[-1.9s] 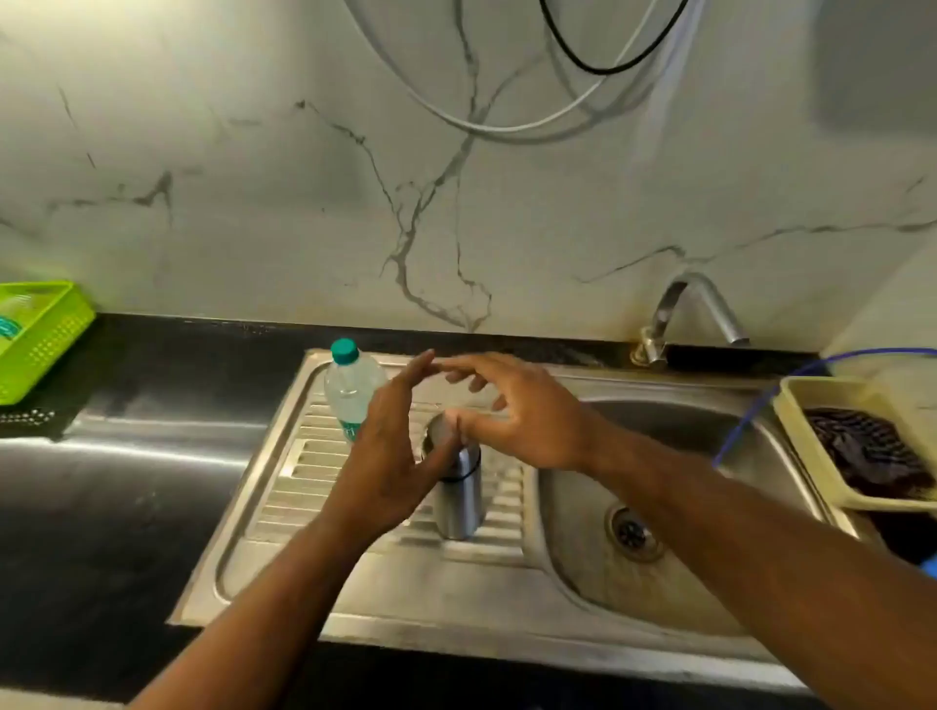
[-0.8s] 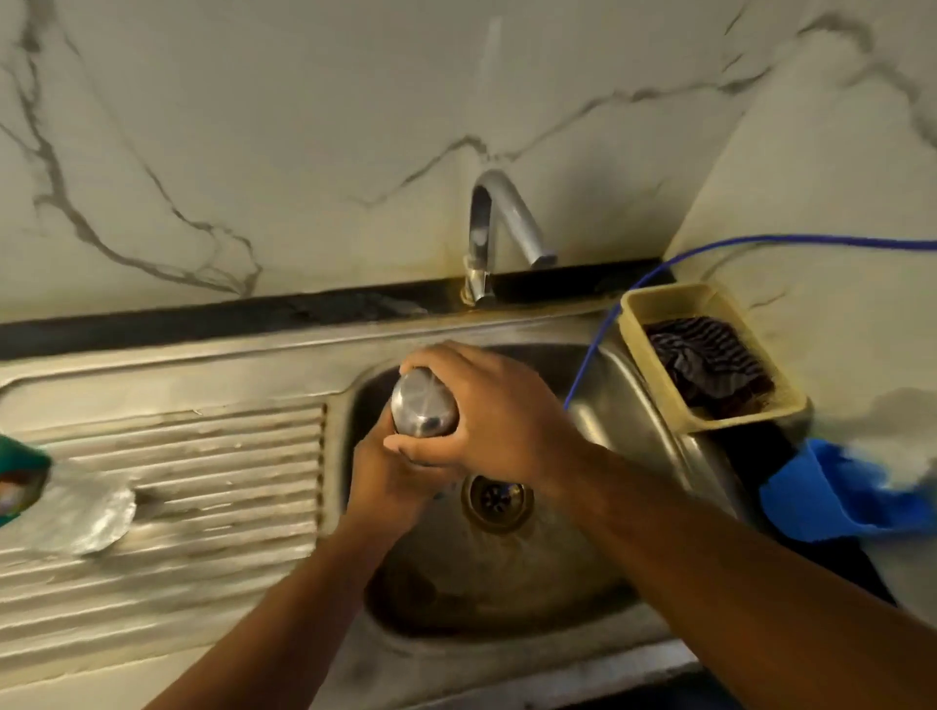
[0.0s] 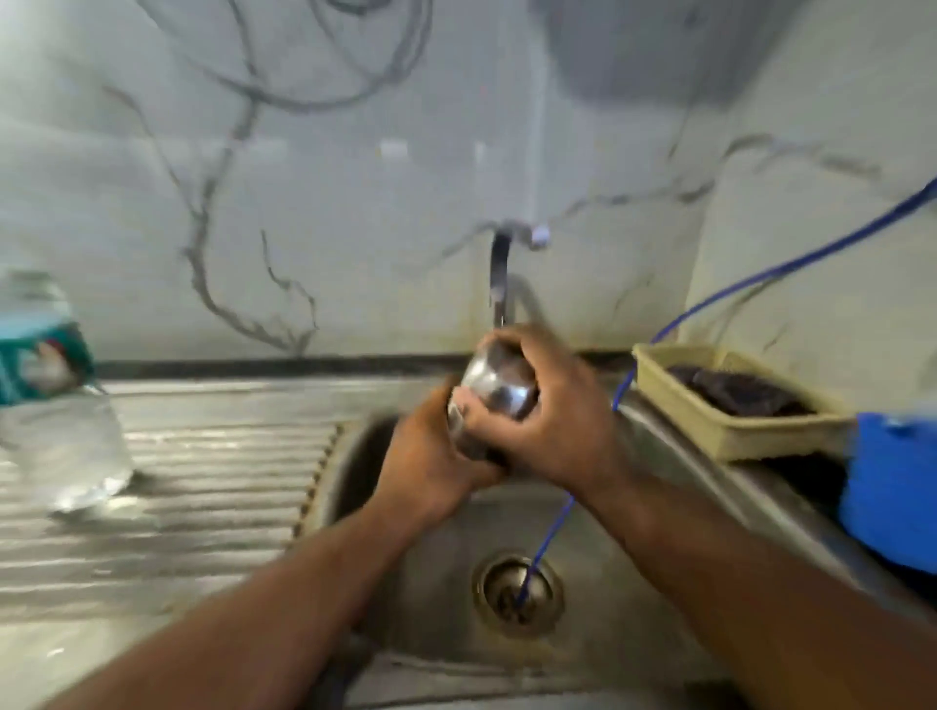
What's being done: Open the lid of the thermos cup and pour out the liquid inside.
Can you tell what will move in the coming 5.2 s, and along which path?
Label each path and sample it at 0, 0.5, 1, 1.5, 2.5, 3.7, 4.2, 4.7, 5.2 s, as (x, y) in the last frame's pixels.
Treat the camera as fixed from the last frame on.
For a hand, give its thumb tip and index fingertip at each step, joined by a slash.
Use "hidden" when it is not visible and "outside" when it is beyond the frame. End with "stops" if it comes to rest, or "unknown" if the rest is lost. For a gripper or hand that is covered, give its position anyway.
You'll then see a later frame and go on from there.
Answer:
stainless steel thermos body: (466, 427) (378, 424) (435, 463) (434, 564) (427, 532) (422, 511) (408, 504) (409, 505) (444, 535)
steel cup lid with black interior: (501, 384) (497, 345) (501, 397) (480, 448) (485, 449) (528, 400) (473, 602) (486, 613) (486, 613)
black thermos stopper: hidden hidden hidden hidden hidden (445, 401) (428, 388) (431, 389) (493, 423)
left hand: (511, 466)/(483, 414) (485, 429)/(456, 338) (523, 475)/(499, 399) (498, 535)/(503, 470) (491, 521)/(485, 442) (475, 481)/(446, 435) (464, 467)/(431, 421) (467, 463)/(433, 419) (509, 506)/(490, 450)
right hand: (459, 395)/(488, 348) (454, 294)/(490, 329) (483, 367)/(497, 383) (453, 427)/(454, 429) (496, 491)/(455, 384) (502, 396)/(520, 335) (481, 619)/(462, 565) (480, 501)/(471, 467) (447, 416)/(501, 434)

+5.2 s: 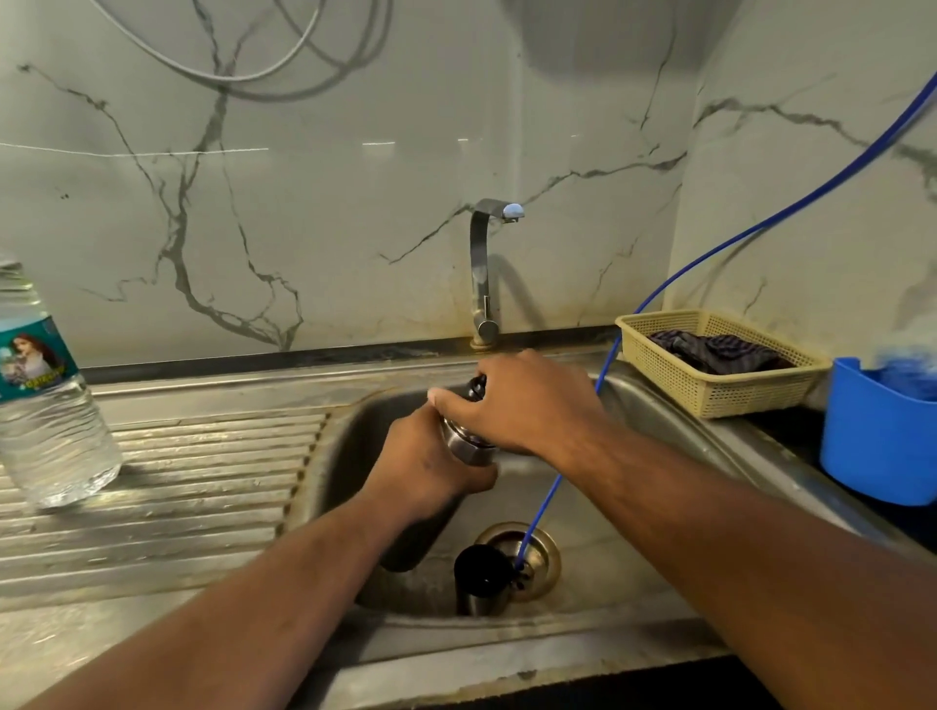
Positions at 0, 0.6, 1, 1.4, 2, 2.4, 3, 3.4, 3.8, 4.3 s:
stainless steel thermos body: (432, 501) (435, 492) (427, 493) (417, 480) (414, 490) (414, 491) (414, 493) (418, 492) (411, 472) (403, 463)
black thermos stopper: (474, 389) (463, 383) (468, 383) (462, 387) (469, 409) (461, 401) (463, 402) (475, 396) (505, 350) (479, 489)
left hand: (496, 472)/(475, 419) (492, 470)/(479, 427) (493, 471)/(473, 421) (479, 465)/(464, 415) (477, 482)/(464, 412) (478, 478)/(462, 421) (478, 477)/(461, 417) (478, 484)/(462, 429) (464, 452)/(436, 410) (456, 434)/(420, 393)
right hand: (427, 384)/(484, 401) (432, 374)/(450, 382) (423, 382)/(479, 389) (442, 413)/(436, 380) (434, 402)/(476, 406) (456, 425)/(439, 371) (471, 440)/(431, 388) (432, 419)/(474, 406) (485, 355)/(507, 320) (487, 515)/(492, 486)

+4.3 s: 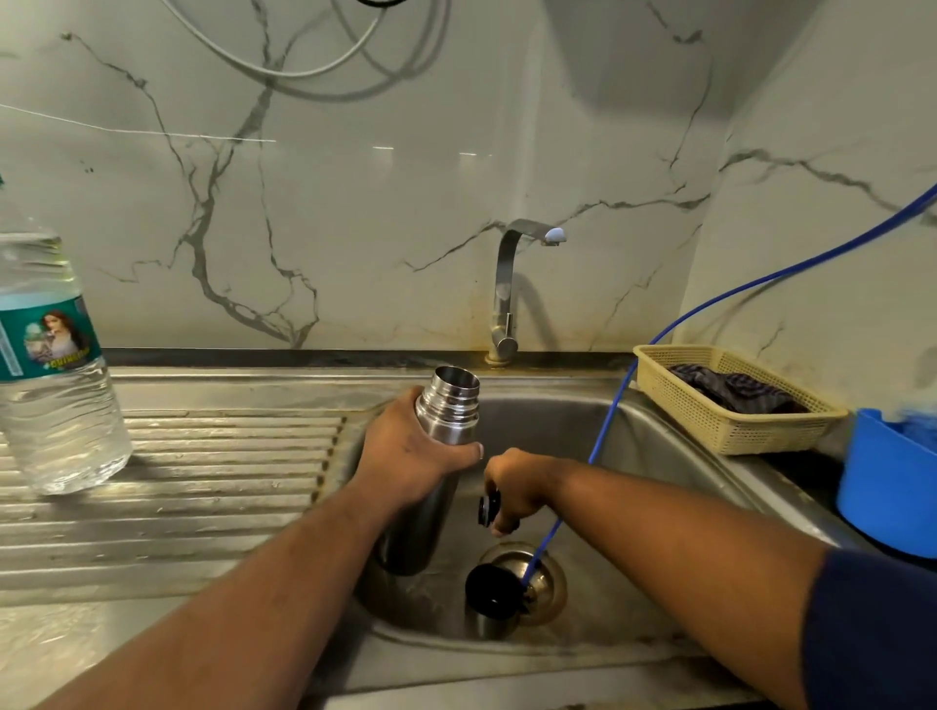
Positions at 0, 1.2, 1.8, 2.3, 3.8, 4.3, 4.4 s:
stainless steel thermos body: (427, 476) (506, 445) (560, 430) (573, 431) stops
black thermos stopper: (490, 507) (478, 527) stops
left hand: (484, 451)/(448, 406) (543, 423)/(513, 386) (426, 436)/(433, 391) (413, 430)/(438, 397) (403, 438)/(437, 409) stops
right hand: (497, 534)/(502, 504) (483, 476)/(489, 385) (539, 460)/(526, 364) (543, 461)/(522, 367) (546, 454)/(513, 373) stops

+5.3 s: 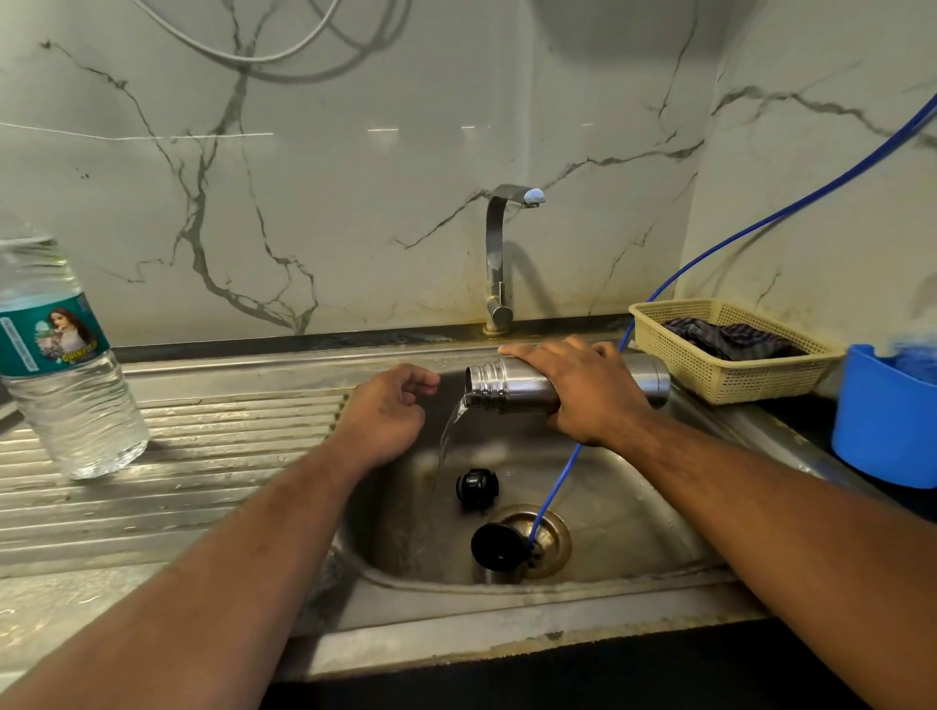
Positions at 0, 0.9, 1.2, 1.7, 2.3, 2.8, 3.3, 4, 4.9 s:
right hand: (550, 408)/(505, 335) (557, 405)/(508, 333) (555, 405)/(506, 334) (555, 403)/(505, 334) (554, 404)/(504, 334) (557, 403)/(503, 336) (555, 401)/(501, 336) (555, 402)/(499, 340) (548, 387)/(493, 339)

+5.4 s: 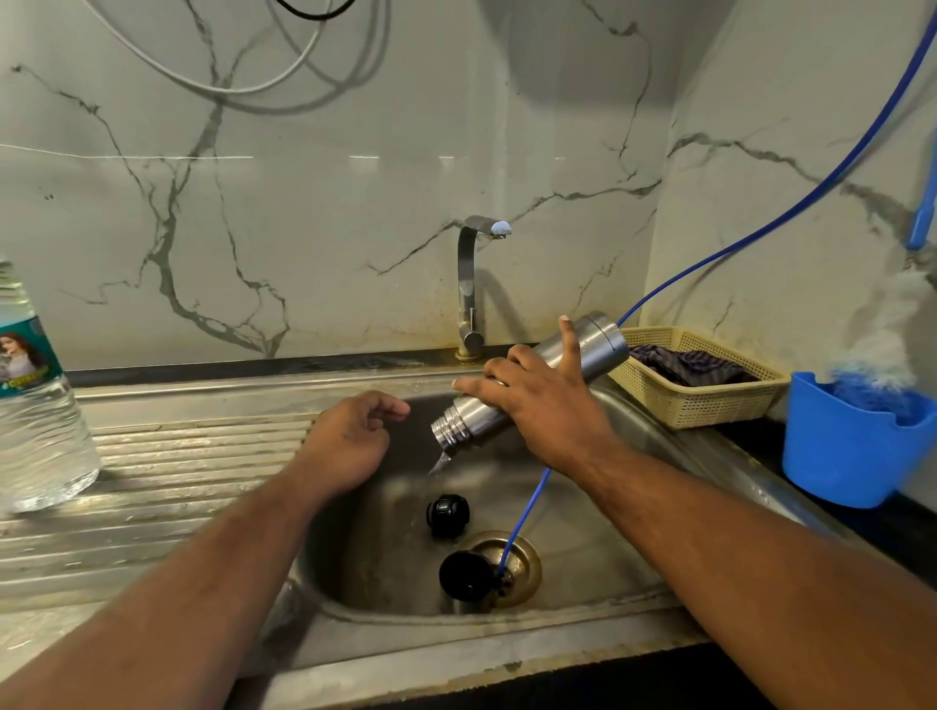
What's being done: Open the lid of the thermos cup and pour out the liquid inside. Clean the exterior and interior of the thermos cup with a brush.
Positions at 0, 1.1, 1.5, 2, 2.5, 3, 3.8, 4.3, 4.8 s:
stainless steel thermos body: (533, 381) (524, 337) (518, 352) (467, 426) (434, 441) (492, 425) (473, 426) (390, 437) (394, 431)
blue and white bottle brush: (899, 300) (899, 300) (899, 300) (899, 300) (899, 300) (899, 300) outside (573, 345) (531, 429)
left hand: (374, 430)/(407, 409) (372, 428)/(404, 404) (377, 442)/(403, 405) (480, 455)/(452, 387) (481, 452)/(441, 378) (543, 443)/(492, 374) (532, 406)/(472, 390) (372, 355)/(412, 411) (372, 374)/(392, 403)
right hand: (517, 407)/(459, 368) (531, 398)/(458, 363) (516, 390)/(448, 346) (434, 408)/(471, 365) (478, 350)/(489, 354) (924, 329)/(822, 316) outside/(897, 105) (533, 365)/(475, 314) (517, 438)/(459, 395)

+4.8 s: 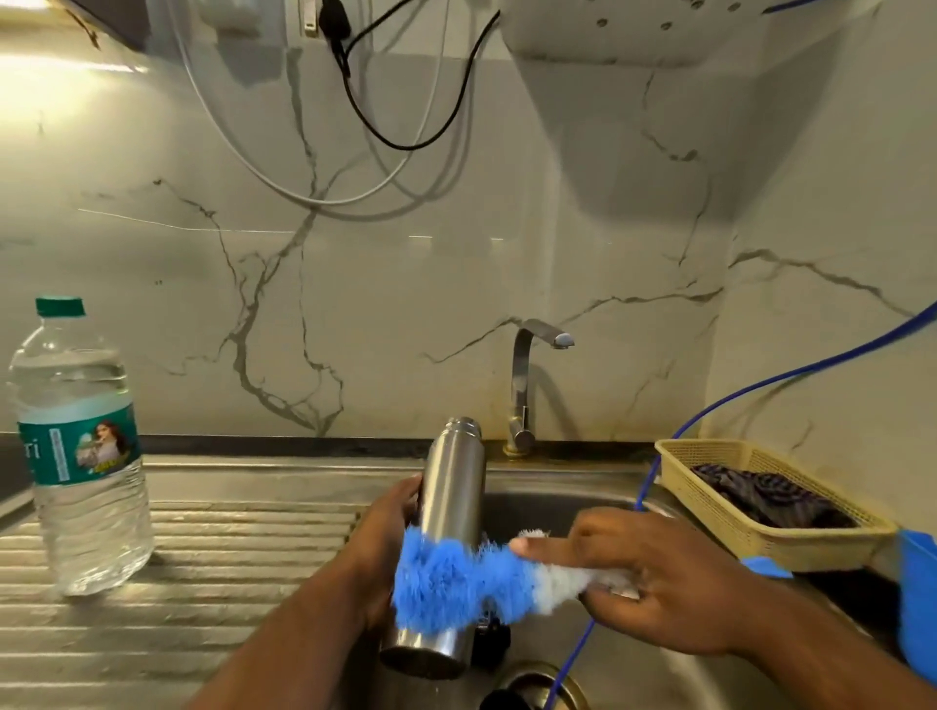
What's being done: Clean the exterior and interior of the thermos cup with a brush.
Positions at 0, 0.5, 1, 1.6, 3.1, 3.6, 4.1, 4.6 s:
stainless steel thermos body: (444, 545) (434, 559) (451, 553) (452, 568) (458, 562) stops
blue and white bottle brush: (600, 575) (606, 583) (608, 574) (615, 522) (607, 556) (600, 584) (603, 557) (604, 580)
left hand: (427, 481)/(442, 510) (433, 480)/(448, 527) (458, 476)/(457, 525) (465, 488)/(472, 542) (443, 491)/(475, 532) (454, 488)/(474, 517) (458, 479)/(474, 525) (459, 480)/(471, 526)
right hand: (581, 580)/(523, 529) (568, 599)/(528, 535) (582, 592)/(539, 533) (580, 517)/(561, 467) (577, 558)/(545, 501) (574, 581)/(534, 532) (575, 555)/(543, 501) (569, 584)/(536, 527)

